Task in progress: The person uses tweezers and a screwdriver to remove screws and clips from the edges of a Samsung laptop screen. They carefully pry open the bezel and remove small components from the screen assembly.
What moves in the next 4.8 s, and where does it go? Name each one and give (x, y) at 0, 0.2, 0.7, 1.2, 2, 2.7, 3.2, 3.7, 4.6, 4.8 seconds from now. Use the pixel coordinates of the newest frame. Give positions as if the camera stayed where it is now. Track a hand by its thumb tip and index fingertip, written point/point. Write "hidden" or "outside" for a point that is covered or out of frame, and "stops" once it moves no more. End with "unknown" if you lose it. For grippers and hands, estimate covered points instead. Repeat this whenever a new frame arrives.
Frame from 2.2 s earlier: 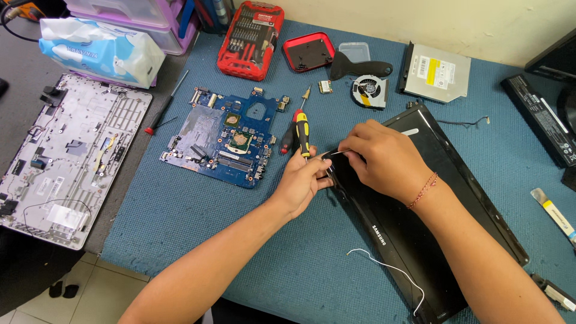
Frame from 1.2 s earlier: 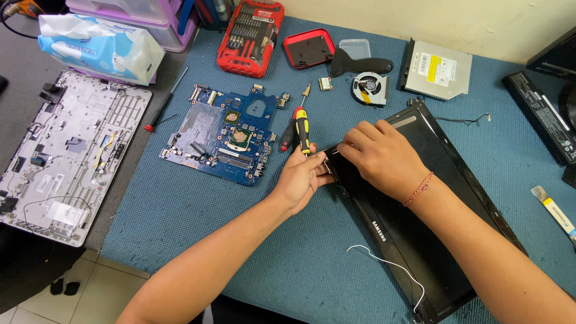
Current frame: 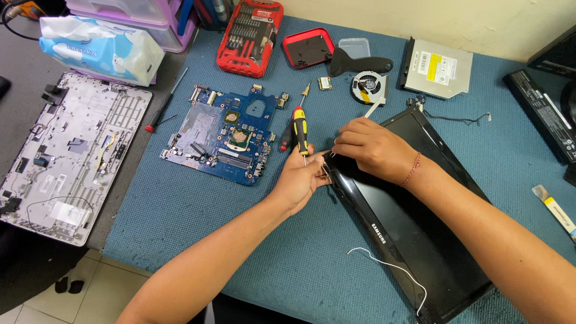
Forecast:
black Samsung laptop screen assembly: (425, 214) (425, 215) (423, 212) (425, 209) (410, 206) (426, 211) (423, 208) (425, 209) (424, 221) (426, 224)
yellow and black screwdriver: (301, 131) (300, 131) (300, 133) (300, 132) (291, 127) (296, 130) (297, 130) (297, 130) (341, 165) (344, 166)
silver metal tweezers: (358, 126) (354, 124) (370, 124) (536, 185) (524, 200) (392, 163) (373, 160) (378, 165) (503, 160) (500, 162)
left hand: (319, 158)/(313, 152) (319, 159)/(313, 153) (320, 158)/(314, 153) (322, 158)/(310, 153) (315, 162)/(300, 145) (318, 155)/(306, 149) (319, 156)/(309, 147) (321, 156)/(310, 147) (333, 180)/(318, 181) (345, 181)/(321, 183)
right hand: (349, 144)/(339, 152) (346, 143)/(336, 152) (358, 138)/(344, 143) (519, 174)/(517, 167) (493, 192)/(491, 183) (361, 161)/(353, 154) (352, 163)/(348, 162) (352, 165)/(354, 170) (487, 158)/(487, 150) (485, 160)/(489, 151)

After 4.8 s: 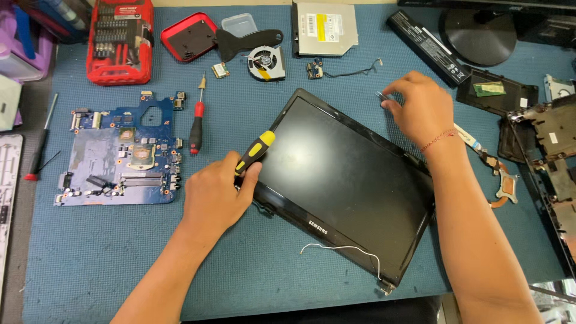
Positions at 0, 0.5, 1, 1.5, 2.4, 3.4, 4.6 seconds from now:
yellow and black screwdriver: (255, 153) (241, 138) (247, 146) (247, 147) (248, 168) (216, 168) (223, 162)
left hand: (260, 167)/(238, 177) (240, 157)/(241, 150) (210, 132)/(234, 127) (212, 133)/(235, 127) (209, 145)/(221, 124) (232, 177)/(212, 157) (203, 159)/(231, 149)
right hand: (387, 105)/(388, 96) (240, 138)/(235, 116) (240, 154)/(245, 135) (240, 156)/(244, 135) (238, 177)/(240, 154) (218, 172)/(214, 160) (229, 169)/(224, 165)

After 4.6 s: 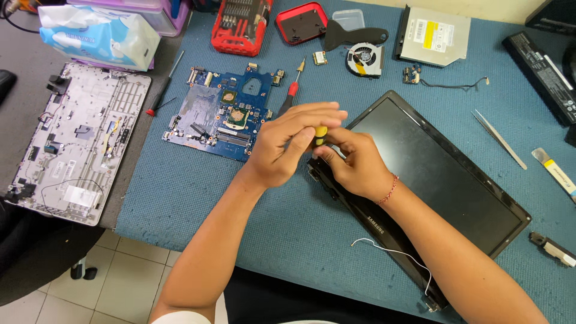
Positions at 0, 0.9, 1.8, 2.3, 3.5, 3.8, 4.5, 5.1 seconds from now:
yellow and black screwdriver: (320, 138) (315, 145) (319, 132) (347, 106) (373, 99) (374, 99) outside (547, 273)
left hand: (314, 128)/(337, 126) (353, 165)/(342, 110) (323, 135)/(328, 97) (307, 121)/(319, 101) (331, 131)/(331, 125) (322, 125)/(330, 120) (334, 146)/(341, 125) (333, 150)/(335, 129)
right hand: (316, 147)/(313, 142) (310, 159)/(314, 143) (318, 143)/(315, 128) (343, 121)/(350, 91) (366, 112)/(381, 82) (366, 111)/(386, 80) (570, 132)/outside (526, 269)/(534, 262)

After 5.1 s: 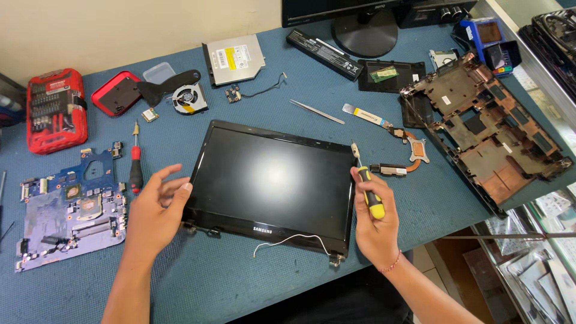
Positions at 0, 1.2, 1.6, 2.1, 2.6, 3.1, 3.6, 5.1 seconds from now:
black Samsung laptop screen assembly: (270, 187) (267, 195) (267, 194) (267, 194) (268, 195) (267, 197) (262, 197) (262, 197)
yellow and black screwdriver: (370, 192) (346, 81) (339, 83) (338, 83) (335, 87) (335, 98) (333, 94) (345, 101)
left hand: (187, 187)/(183, 168) (221, 160)/(218, 151) (221, 160)/(217, 150) (220, 160)/(217, 150) (220, 159)/(217, 150) (220, 160)/(217, 151) (308, 113)/(331, 86) (316, 152)/(314, 130)
right hand: (360, 196)/(359, 189) (341, 90)/(344, 86) (332, 96)/(336, 91) (333, 94)/(336, 90) (327, 101)/(331, 94) (325, 114)/(339, 106) (337, 117)/(325, 107) (344, 115)/(344, 89)

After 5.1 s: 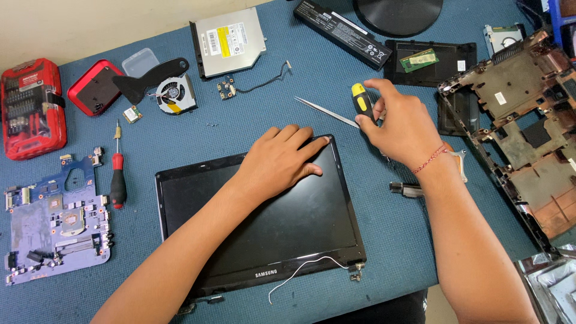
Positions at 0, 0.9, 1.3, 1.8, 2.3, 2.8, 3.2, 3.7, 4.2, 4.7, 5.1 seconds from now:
black Samsung laptop screen assembly: (259, 219) (259, 219) (259, 219) (259, 219) (259, 219) (260, 216) (252, 217) (236, 200) (239, 199) (239, 201) (247, 204)
yellow and black screwdriver: (364, 108) (370, 106) (371, 105) (371, 105) (373, 108) (366, 108) (367, 105) (367, 105) (367, 105) (367, 110) (429, 63)
left hand: (324, 170)/(323, 140) (328, 171)/(327, 139) (319, 161)/(316, 132) (320, 158)/(312, 136) (328, 161)/(323, 135) (250, 162)/(248, 146) (235, 160)/(243, 150) (208, 151)/(224, 137) (219, 151)/(236, 137) (218, 153)/(236, 140) (231, 146)/(243, 134)
right hand: (363, 120)/(365, 87) (367, 119)/(369, 90) (368, 119)/(371, 90) (368, 120)/(371, 89) (370, 120)/(371, 93) (361, 130)/(359, 115) (330, 158)/(331, 145) (325, 144)/(325, 132) (341, 118)/(342, 137) (361, 128)/(382, 127) (404, 72)/(418, 66)

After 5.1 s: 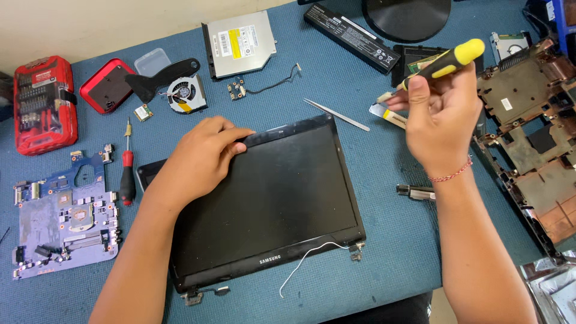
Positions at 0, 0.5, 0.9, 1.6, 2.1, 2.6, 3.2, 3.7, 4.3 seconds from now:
black Samsung laptop screen assembly: (255, 203) (269, 222) stops
yellow and black screwdriver: (439, 67) (367, 97) (360, 103) (365, 114) (358, 130) (366, 128) (391, 99) (287, 111) (287, 110)
silver metal tweezers: (337, 114) (337, 114) (337, 114) (337, 114) (337, 114) (337, 114) (337, 114) (346, 112) (378, 142)
left hand: (240, 145)/(252, 134) (264, 162)/(263, 155) (264, 162)/(261, 155) (263, 161)/(261, 156) (268, 164)/(274, 144) (368, 115)/(353, 126) (331, 131)/(333, 123) (251, 133)/(250, 128) (252, 132)/(246, 128)
right hand: (413, 77)/(428, 70) (356, 109)/(360, 100) (346, 114)/(359, 107) (350, 127)/(372, 113) (347, 144)/(362, 132) (366, 140)/(374, 144) (364, 110)/(375, 96) (348, 114)/(346, 110) (372, 145)/(372, 144)

